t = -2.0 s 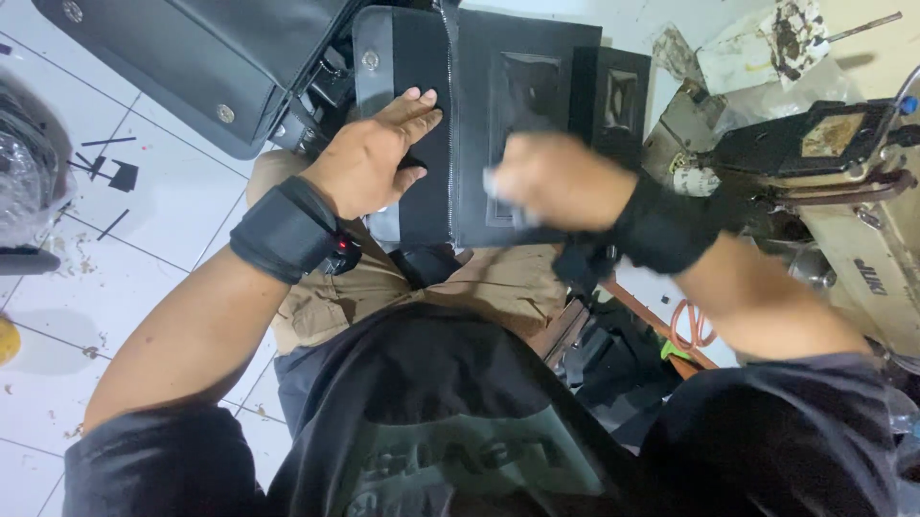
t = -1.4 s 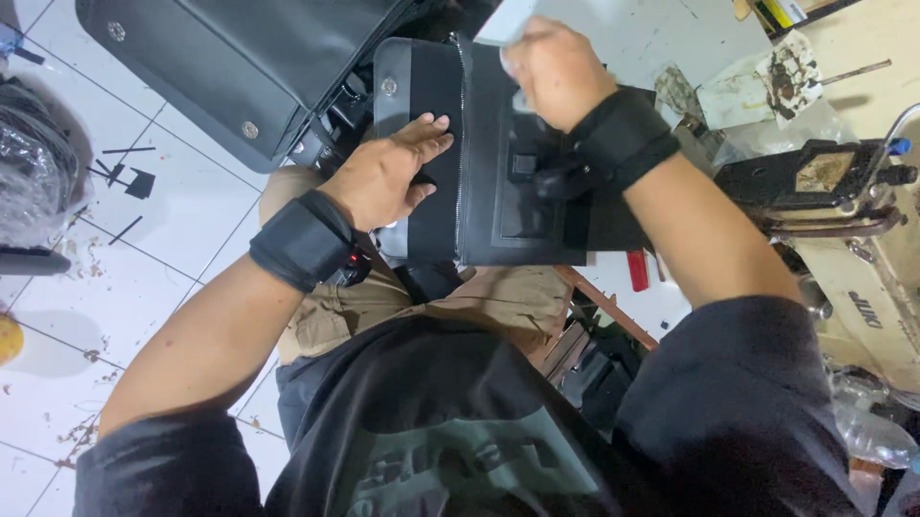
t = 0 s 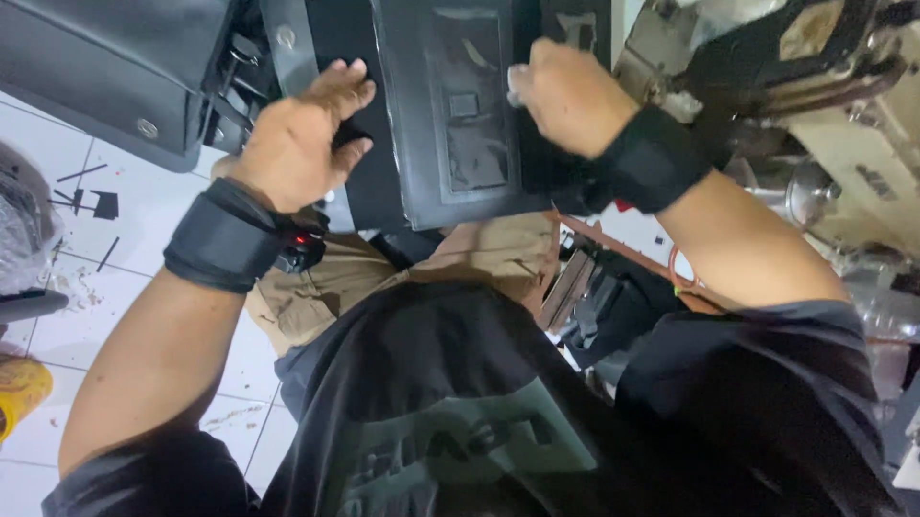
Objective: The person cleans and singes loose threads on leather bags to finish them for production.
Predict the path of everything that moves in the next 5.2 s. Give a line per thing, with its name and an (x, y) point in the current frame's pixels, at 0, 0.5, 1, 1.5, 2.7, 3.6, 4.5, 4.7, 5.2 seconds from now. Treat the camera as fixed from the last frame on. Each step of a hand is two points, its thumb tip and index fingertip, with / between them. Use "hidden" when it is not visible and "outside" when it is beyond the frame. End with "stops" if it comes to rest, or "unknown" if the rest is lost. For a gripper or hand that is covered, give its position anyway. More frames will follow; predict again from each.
black leather organizer case: (438, 101) (447, 111) (454, 102) (454, 100) (414, 112) (416, 113) (415, 110) (391, 91) (388, 100)
small white wiping cloth: (516, 86) (575, 179) (514, 182) (589, 168) (511, 183) (513, 189) (529, 180) (563, 108) outside
left hand: (360, 148)/(369, 88) (372, 146)/(373, 87) (432, 182)/(448, 107) (441, 161)/(446, 104) (414, 119)/(398, 64) (413, 121)/(402, 56) (412, 121)/(409, 41) (411, 128)/(407, 33) (414, 146)/(404, 56)
right hand: (522, 93)/(525, 89) (566, 200)/(557, 185) (520, 200)/(515, 190) (588, 169)/(580, 156) (514, 187)/(511, 176) (510, 192)/(515, 178) (527, 179)/(532, 171) (551, 106)/(559, 97) outside

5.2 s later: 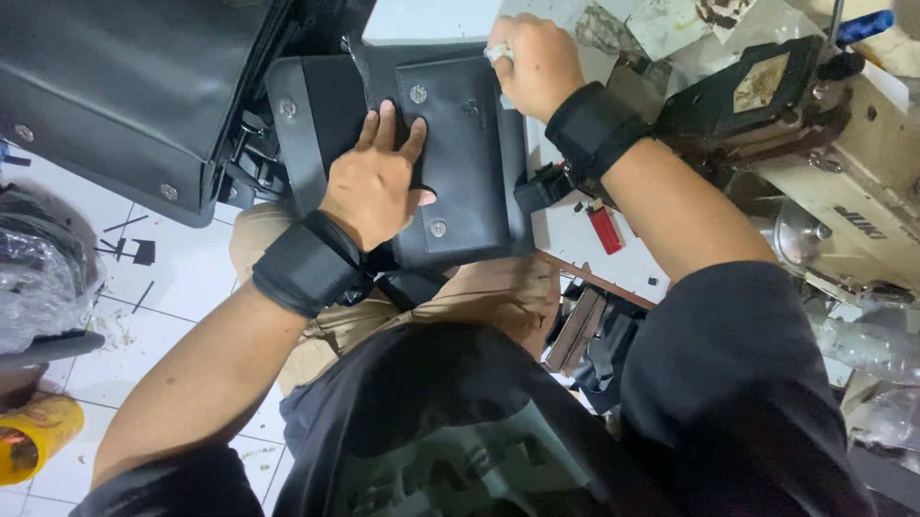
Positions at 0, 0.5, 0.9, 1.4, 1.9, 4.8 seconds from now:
black leather organizer case: (402, 158) (403, 156) (408, 154) (397, 148) (410, 167) (441, 90)
small white wiping cloth: (499, 57) (502, 66) (503, 54) (509, 240) (518, 235) outside
clear plastic bottle with green liquid: (870, 349) (870, 349) (870, 349) (870, 349) (870, 349) outside
right hand: (498, 57)/(498, 51) (501, 63)/(500, 59) (504, 55)/(500, 53) (512, 246)/(509, 241) (514, 248)/(513, 242) outside

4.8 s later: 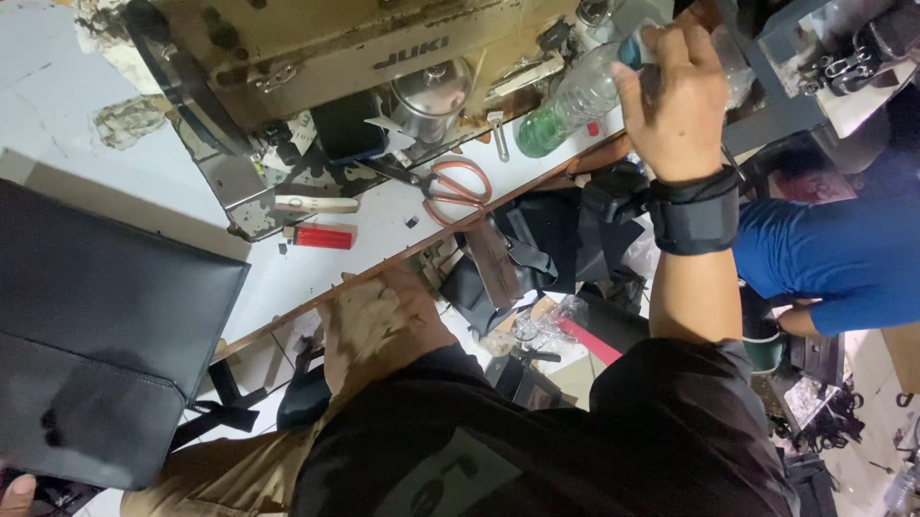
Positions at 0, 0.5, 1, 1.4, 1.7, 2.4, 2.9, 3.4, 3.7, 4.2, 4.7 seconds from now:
black leather organizer case: (101, 337) (101, 337) (101, 337) (101, 337) (101, 337) (101, 337) (101, 337) (116, 338) (125, 321) (129, 317) (138, 316)
small white wiping cloth: (645, 46) (662, 84) (673, 110) (680, 126) (755, 45) (623, 16) (143, 232) outside (20, 361) outside (64, 382)
clear plastic bottle with green liquid: (578, 98) (666, 90) (652, 86) (642, 61) (614, 68) (554, 76) (492, 142) (398, 242) hidden hidden hidden
right hand: (623, 69)/(649, 46) (763, 127)/(750, 141) (710, 135)/(702, 123) (722, 94)/(707, 82) (745, 40)/(754, 46) (628, 42)/(634, 13) (169, 224)/(132, 213) outside (20, 357)/(19, 353) outside (75, 375)/(73, 371)

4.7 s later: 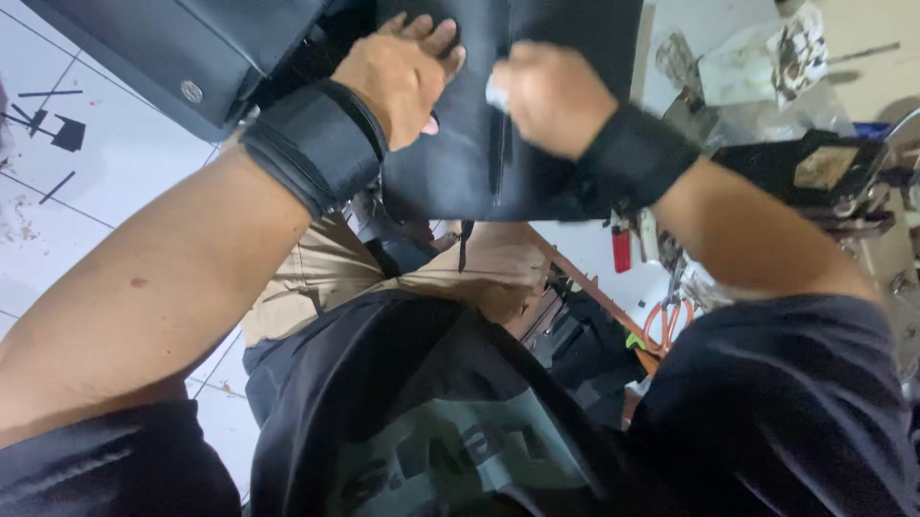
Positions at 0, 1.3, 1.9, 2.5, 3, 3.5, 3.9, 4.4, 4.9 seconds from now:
small white wiping cloth: (497, 90) outside (522, 45) outside outside outside outside outside outside
right hand: (508, 100)/(512, 98) outside (539, 38)/(539, 37) outside outside outside outside outside outside

